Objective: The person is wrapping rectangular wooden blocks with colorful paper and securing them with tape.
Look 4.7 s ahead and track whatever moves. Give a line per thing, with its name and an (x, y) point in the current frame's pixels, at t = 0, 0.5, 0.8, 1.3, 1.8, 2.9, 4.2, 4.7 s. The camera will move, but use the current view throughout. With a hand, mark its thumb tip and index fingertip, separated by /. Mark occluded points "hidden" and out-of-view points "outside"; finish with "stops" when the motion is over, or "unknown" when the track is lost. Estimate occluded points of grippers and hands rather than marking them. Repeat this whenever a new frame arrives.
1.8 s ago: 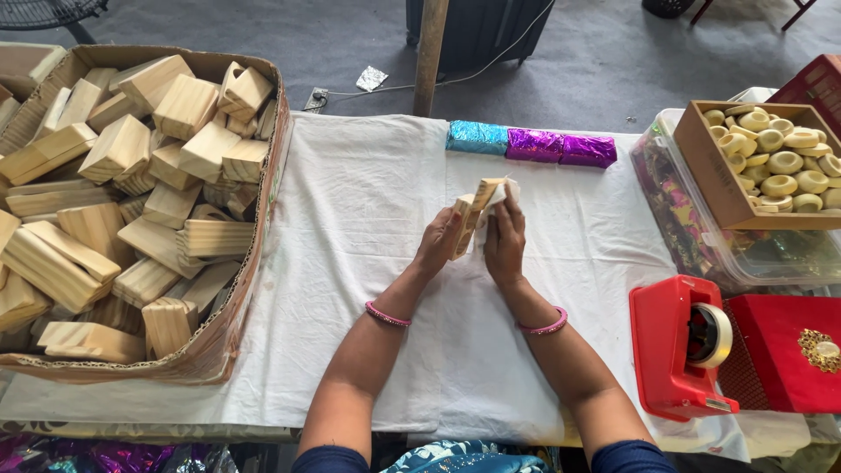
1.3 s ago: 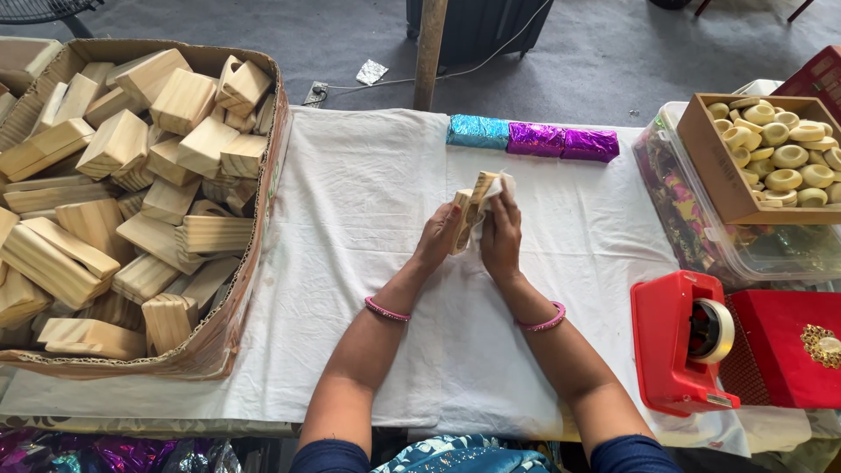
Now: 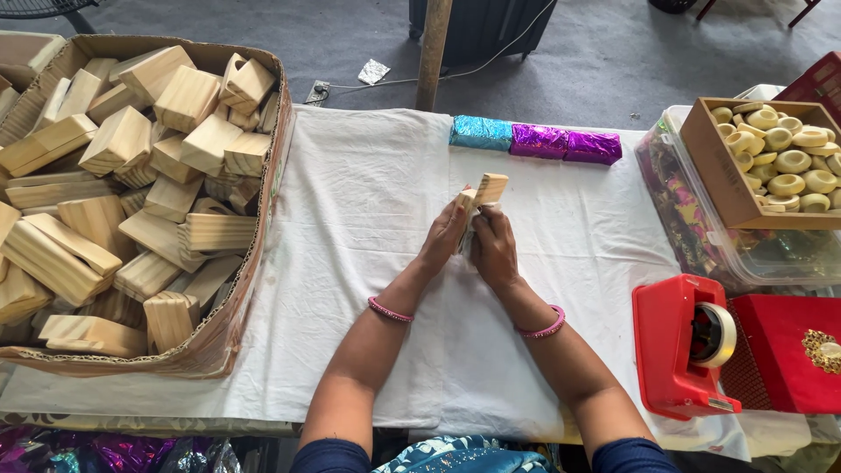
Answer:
wooden block with swivel lid: (476, 205) (451, 195) (452, 194) (453, 198) (458, 200) (463, 203) (471, 205) (453, 198)
white wiping cloth: (472, 234) (455, 245) (469, 238) (462, 246) (469, 232) (467, 223) (468, 234) (453, 243)
left hand: (459, 205)/(469, 188) (435, 199)/(442, 180) (439, 197)/(442, 178) (443, 199)/(449, 182) (437, 197)/(455, 193) (450, 205)/(452, 184) (461, 207)/(465, 182) (438, 197)/(445, 179)
right hand: (478, 232)/(475, 215) (459, 240)/(453, 226) (482, 229)/(478, 217) (472, 237)/(464, 226) (480, 225)/(477, 210) (482, 228)/(478, 207) (476, 231)/(470, 208) (457, 241)/(451, 226)

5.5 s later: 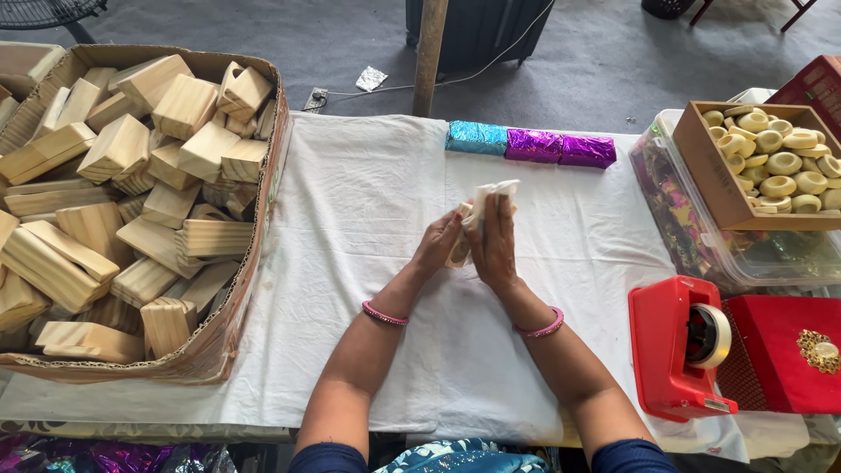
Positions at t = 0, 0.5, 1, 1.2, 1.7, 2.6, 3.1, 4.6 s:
wooden block with swivel lid: (464, 229) (465, 225) (444, 203) (445, 204) (462, 210) (461, 213) (463, 209) (446, 203)
white wiping cloth: (489, 201) (494, 193) (510, 210) (506, 208) (507, 207) (496, 192) (462, 230) (453, 242)
left hand: (457, 212)/(471, 199) (456, 211)/(473, 201) (421, 195)/(439, 192) (422, 195)/(441, 192) (440, 200)/(458, 200) (443, 203)/(460, 191) (451, 212)/(456, 193) (432, 203)/(438, 184)
right hand: (473, 230)/(494, 197) (490, 213)/(501, 185) (513, 210)/(520, 190) (498, 214)/(537, 182) (523, 201)/(533, 195) (491, 222)/(485, 189) (467, 239)/(461, 222) (458, 251)/(451, 241)

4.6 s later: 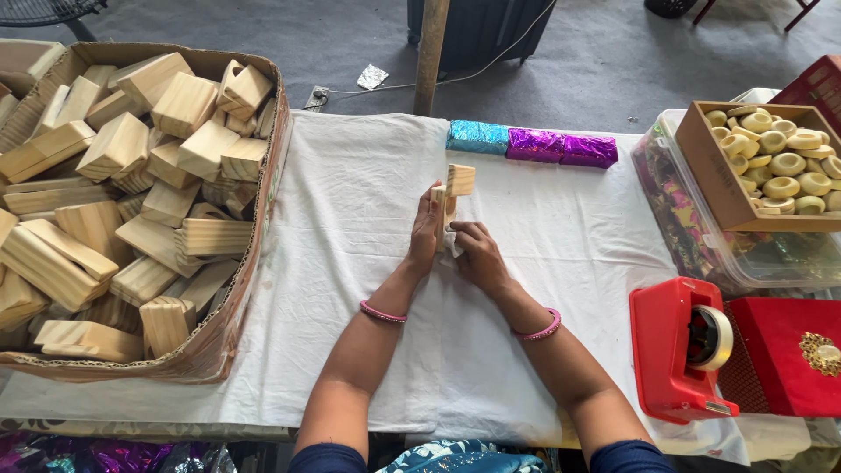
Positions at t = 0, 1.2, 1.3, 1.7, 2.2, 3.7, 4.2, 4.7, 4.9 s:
wooden block with swivel lid: (448, 201) (465, 217) (464, 219) (463, 223) (466, 208) (467, 214) (467, 206) (456, 201) (446, 208)
white wiping cloth: (455, 240) (481, 210) (478, 204) (479, 210) (495, 203) (497, 202) (475, 225) (456, 236) (460, 223)
left hand: (434, 201)/(440, 182) (453, 207)/(465, 195) (453, 207)/(468, 194) (460, 212)/(469, 198) (451, 207)/(451, 187) (454, 210)/(463, 195) (459, 213)/(457, 193) (448, 205)/(449, 188) (433, 201)/(434, 179)
right hand: (460, 250)/(453, 239) (486, 222)/(488, 194) (478, 225)/(481, 192) (488, 225)/(481, 198) (504, 214)/(496, 197) (494, 217)/(494, 202) (466, 228)/(469, 213) (454, 246)/(450, 232) (468, 235)/(465, 219)

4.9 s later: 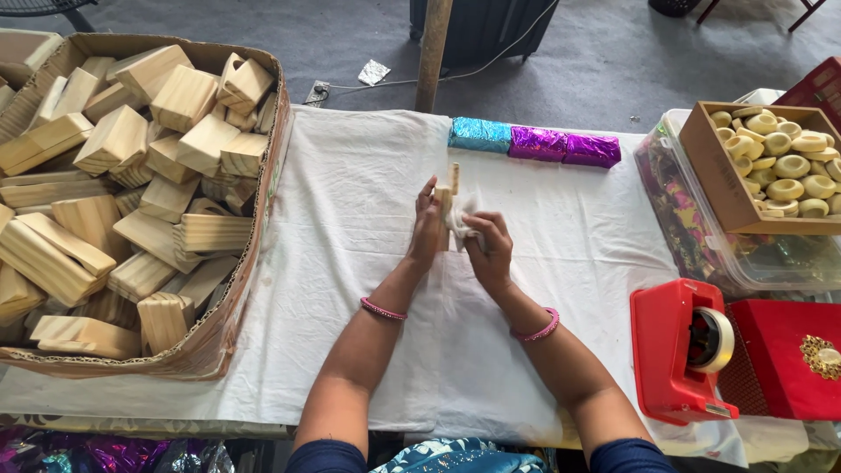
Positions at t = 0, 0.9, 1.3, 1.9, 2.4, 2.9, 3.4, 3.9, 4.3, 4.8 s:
wooden block with swivel lid: (447, 206) (472, 219) (468, 206) (455, 202) (466, 205) (443, 202) (468, 229) (462, 215) stops
white wiping cloth: (461, 222) (505, 203) (472, 220) (457, 242) (469, 233) (447, 247) (483, 205) (531, 201) stops
left hand: (434, 199)/(435, 177) (462, 212)/(472, 197) (452, 206)/(461, 190) (442, 201)/(448, 185) (444, 203)/(455, 190) (427, 195)/(439, 184) (465, 210)/(472, 204) (454, 205)/(457, 196) (467, 208)/(462, 196) (468, 207)/(462, 195)
right hand: (469, 234)/(466, 218) (502, 219)/(501, 200) (469, 234)/(472, 220) (459, 249)/(456, 230) (471, 233)/(473, 216) (452, 260)/(451, 246) (491, 216)/(496, 203) (647, 133)/(691, 115) (751, 157)/(804, 152) (755, 179)/(803, 160)

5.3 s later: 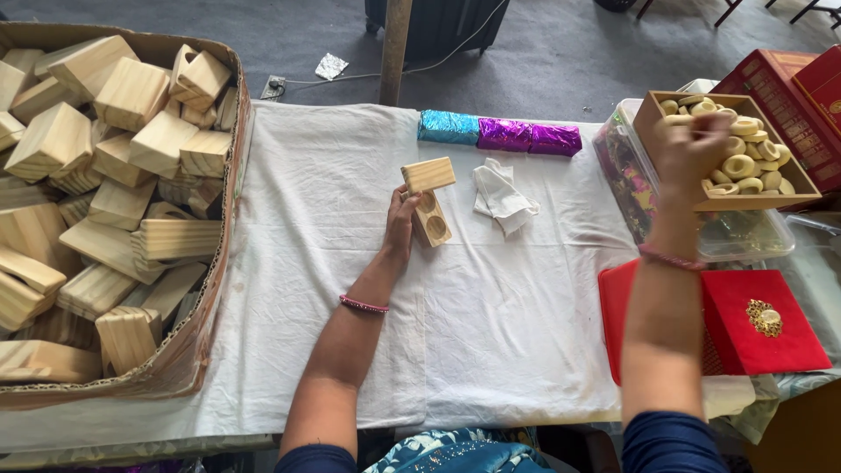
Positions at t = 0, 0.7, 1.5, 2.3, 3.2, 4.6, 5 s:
wooden block with swivel lid: (428, 202) (420, 207) (421, 212) (418, 219) (412, 210) (403, 199) (410, 201)
white wiping cloth: (502, 197) (502, 197) (502, 197) (502, 197) (502, 197) (398, 215) (398, 217)
small wooden ring: hidden (433, 207) (421, 239) (415, 244) hidden hidden hidden
left hand: (418, 195)/(416, 185) (405, 196)/(405, 186) (412, 201)/(413, 193) (403, 199)/(408, 189) (409, 198)/(399, 180) (379, 195)/(383, 173) (388, 196)/(400, 178)
right hand: (684, 125)/(693, 121) (439, 203)/(444, 199) (433, 205)/(443, 190) (445, 208)/(453, 184) (410, 229)/(427, 202) (411, 241)/(405, 224) (418, 240)/(407, 225)

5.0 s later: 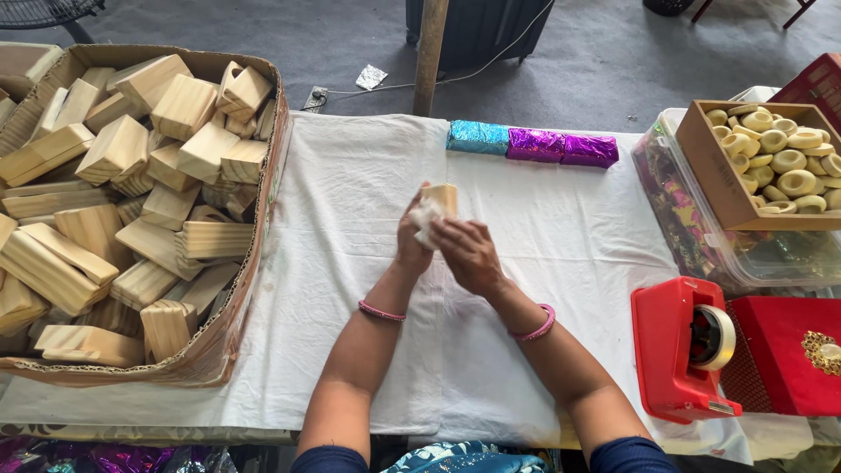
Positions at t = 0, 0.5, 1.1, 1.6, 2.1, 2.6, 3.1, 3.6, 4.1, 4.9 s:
wooden block with swivel lid: (440, 206) (448, 213) (451, 227) (450, 210) (452, 216) (459, 220) (452, 210) (458, 217) (452, 223) (444, 217)
white wiping cloth: (426, 221) (446, 211) (459, 196) (444, 215) (472, 208) (485, 201) (447, 234) (480, 203) (464, 210) (455, 207)
left hand: (419, 201)/(432, 183) (426, 206)/(435, 182) (440, 207)/(455, 193) (430, 200)/(452, 194) (444, 212)/(440, 187) (453, 210)/(457, 190) (441, 209)/(455, 191) (439, 203)/(459, 200) (443, 206)/(451, 193) (432, 206)/(442, 193)
right hand: (446, 244)/(436, 229) (456, 234)/(446, 219) (457, 230)/(446, 217) (452, 240)/(444, 228) (471, 230)/(472, 218) (484, 223)/(486, 212) (460, 246)/(460, 234) (474, 226)/(473, 216) (470, 230)/(461, 217) (446, 246)/(447, 217)

